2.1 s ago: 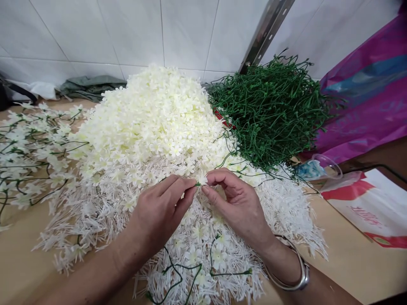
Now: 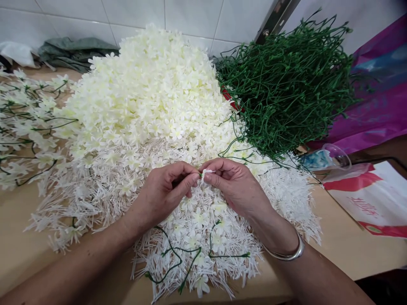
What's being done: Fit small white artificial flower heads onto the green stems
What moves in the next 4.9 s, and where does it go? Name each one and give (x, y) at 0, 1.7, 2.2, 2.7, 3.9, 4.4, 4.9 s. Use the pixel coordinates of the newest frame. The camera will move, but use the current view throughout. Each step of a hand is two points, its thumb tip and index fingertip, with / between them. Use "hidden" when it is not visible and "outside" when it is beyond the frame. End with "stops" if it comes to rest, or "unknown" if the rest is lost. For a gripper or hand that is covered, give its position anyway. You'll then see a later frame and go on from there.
short green stem: (199, 174) (197, 163) outside hidden hidden hidden hidden
small white flower head: (205, 174) (203, 163) hidden hidden hidden hidden hidden
branched green stem: (177, 258) (177, 258) (177, 258) (177, 258) (166, 207) (161, 213) (156, 220)
L-shaped green stem: (212, 255) (212, 255) (212, 255) (212, 255) (183, 204) (183, 216) (183, 216)
heap of white spiky flower parts: (187, 205) (187, 205) (187, 205) (197, 202) (193, 189) (188, 189) (180, 190)
left hand: (198, 176)/(198, 184) (194, 168)/(198, 170) outside unknown
right hand: (201, 177)/(208, 175) (209, 175)/(198, 165) (266, 225)/(250, 212) (245, 258)/(257, 219) (233, 223)/(214, 222) (255, 232)/(277, 202) (243, 198)/(246, 170)

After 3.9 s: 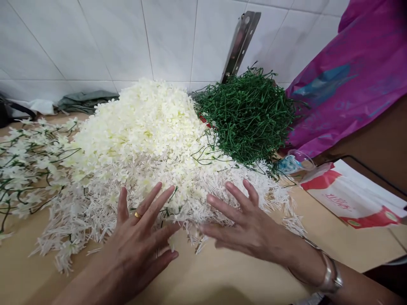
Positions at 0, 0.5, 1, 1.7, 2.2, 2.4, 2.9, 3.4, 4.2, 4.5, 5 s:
small white flower head: hidden hidden hidden hidden hidden hidden hidden (198, 166) (206, 161) (199, 162) (196, 166)
branched green stem: (159, 219) (156, 223) (152, 229) stops
L-shaped green stem: (173, 213) (172, 222) stops
heap of white spiky flower parts: (184, 202) (180, 202) (171, 202) (173, 206) stops
left hand: (177, 244)/(182, 227) (169, 221)/(181, 220) (203, 278)/(209, 270) (162, 195)/(168, 183) (160, 196)/(171, 187) (149, 190)/(160, 178) (142, 182)/(147, 176) (186, 164)/(190, 162) (187, 160)/(188, 163) (177, 154)/(173, 159) (181, 157)/(173, 156)
right hand: (221, 229)/(200, 226) (245, 238)/(253, 204) (221, 202)/(222, 178) (198, 166)/(199, 165) (173, 196)/(173, 200) (189, 177)/(186, 177) (200, 169)/(198, 174) (205, 165)/(201, 169) (204, 157)/(209, 156) (200, 159)/(204, 160) (195, 163)/(201, 163)

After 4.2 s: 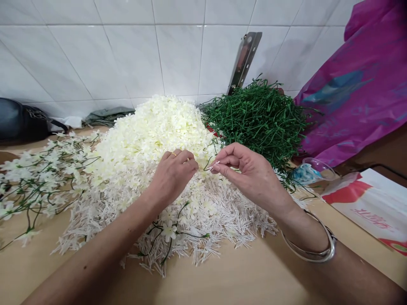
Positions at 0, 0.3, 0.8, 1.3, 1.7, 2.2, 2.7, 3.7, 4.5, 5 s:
small white flower head: (212, 169) (205, 169) (203, 173) (205, 169) (211, 167) (205, 169) (198, 172) (201, 172) stops
left hand: (194, 167)/(195, 170) (184, 161)/(180, 166) (187, 164)/(181, 163) (186, 163)/(184, 162) (190, 162)/(184, 161) (192, 165)/(185, 165) (187, 161)/(180, 161) (205, 176)/(201, 171) (203, 173)/(199, 168) (197, 179)/(200, 174)
right hand: (210, 165)/(215, 163) (206, 166)/(210, 167) (201, 170)/(207, 170) (205, 168)/(203, 167) (211, 165)/(207, 162) (206, 169)/(201, 169) (200, 172)/(198, 173) (202, 173)/(209, 169) (200, 173)/(204, 164) (201, 174)/(199, 164)

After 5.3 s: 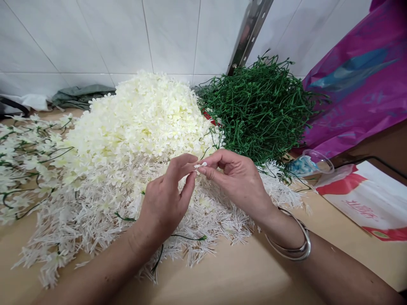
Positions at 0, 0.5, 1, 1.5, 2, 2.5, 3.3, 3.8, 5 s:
left hand: (191, 174)/(196, 163) (195, 175)/(198, 175) (178, 154)/(175, 157) (186, 157)/(179, 158) (200, 165)/(198, 166) (198, 173)/(204, 170) (199, 169)/(196, 167) (198, 161)/(188, 161) (198, 171)/(201, 167)
right hand: (197, 167)/(200, 169) (199, 169)/(206, 175) (199, 166)/(202, 168) (199, 167)/(206, 169) (199, 167)/(213, 167) (202, 170)/(218, 167) (197, 167)/(217, 165) (197, 168)/(218, 167) (198, 166)/(202, 167)

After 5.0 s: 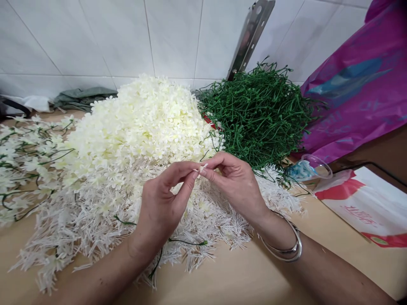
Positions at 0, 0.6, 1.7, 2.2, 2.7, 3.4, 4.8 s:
small white flower head: (201, 169) (202, 168) (199, 171) (196, 171) (202, 167) (191, 186) (184, 188)
thin bent green stem: hidden hidden (141, 209) (141, 209) (143, 172) (173, 186) (179, 189)
left hand: (197, 174)/(200, 170) (200, 177)/(202, 179) (134, 183)/(137, 179) (148, 204)/(133, 209) (141, 182)/(144, 177) (177, 184)/(176, 190) (179, 190)/(180, 196)
right hand: (198, 169)/(202, 170) (199, 168)/(208, 173) (195, 172)/(198, 173) (194, 173)/(196, 173) (195, 172)/(200, 171) (185, 190)/(188, 183) (179, 192)/(188, 189)

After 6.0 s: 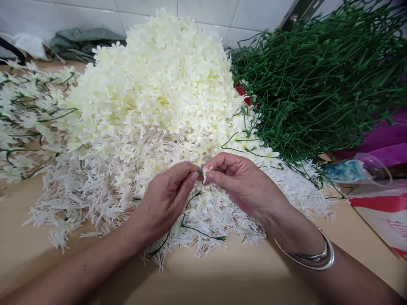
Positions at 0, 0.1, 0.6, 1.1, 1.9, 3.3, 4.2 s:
small white flower head: (207, 173) (207, 173) (204, 174) (203, 176) (205, 181) hidden hidden
thin bent green stem: (198, 173) (199, 173) (198, 174) (196, 176) (198, 183) (125, 143) (125, 143)
left hand: (196, 175)/(202, 187) (197, 175)/(202, 187) (197, 175)/(199, 190) (199, 176)/(187, 199) (204, 181)/(193, 204) (187, 182)/(192, 177) (189, 166)/(179, 165)
right hand: (202, 175)/(209, 172) (201, 178)/(210, 172) (200, 177)/(207, 173) (199, 180)/(208, 178) (202, 193)/(212, 177) (240, 170)/(236, 174) (226, 158)/(231, 165)

